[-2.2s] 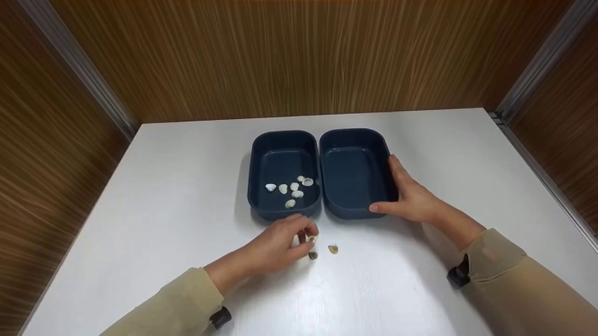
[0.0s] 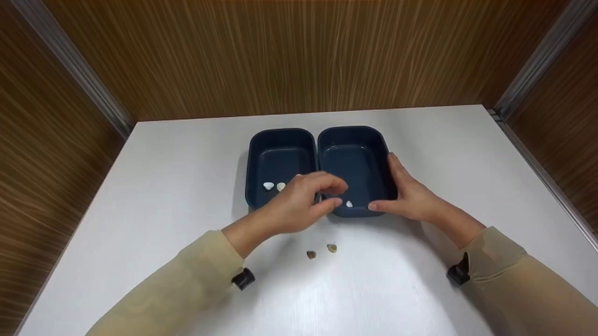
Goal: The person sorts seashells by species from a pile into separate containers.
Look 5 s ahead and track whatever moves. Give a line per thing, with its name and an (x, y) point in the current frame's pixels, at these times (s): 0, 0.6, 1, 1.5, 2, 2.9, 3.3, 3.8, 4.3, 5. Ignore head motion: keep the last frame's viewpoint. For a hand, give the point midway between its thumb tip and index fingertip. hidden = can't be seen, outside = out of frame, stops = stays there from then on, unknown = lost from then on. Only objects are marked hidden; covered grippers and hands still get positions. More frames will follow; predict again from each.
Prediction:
small dark brown seashell: (311, 254) (311, 254) (311, 254) (311, 254) (311, 254) (311, 255) (312, 255) (312, 250) (330, 230) (341, 169)
left hand: (348, 194) (328, 240) (317, 251) (317, 252) (316, 253) (316, 254) (316, 254) (316, 250) (334, 228) (348, 166)

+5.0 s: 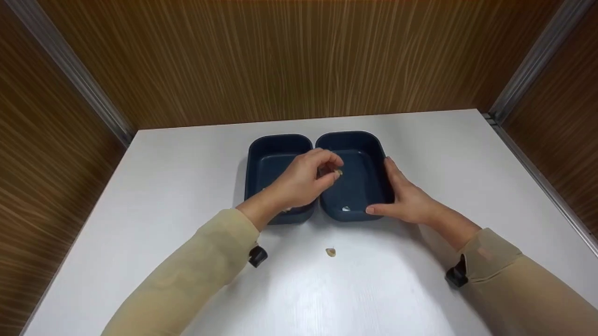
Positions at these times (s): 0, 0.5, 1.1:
small dark brown seashell: (339, 173) (343, 175) (356, 194)

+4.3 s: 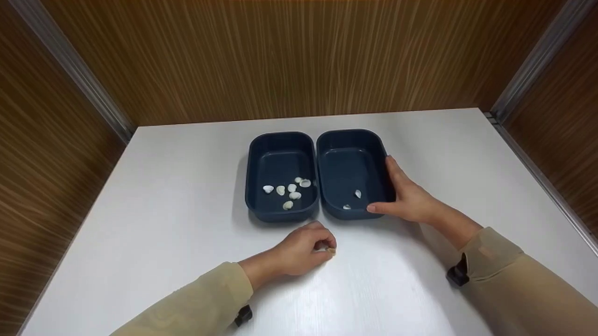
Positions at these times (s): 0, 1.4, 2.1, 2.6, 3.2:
small tan seashell: (332, 250) (334, 243) (343, 188) (345, 184) (363, 207)
left hand: (337, 250) (339, 242) (349, 187) (351, 178) (332, 172)

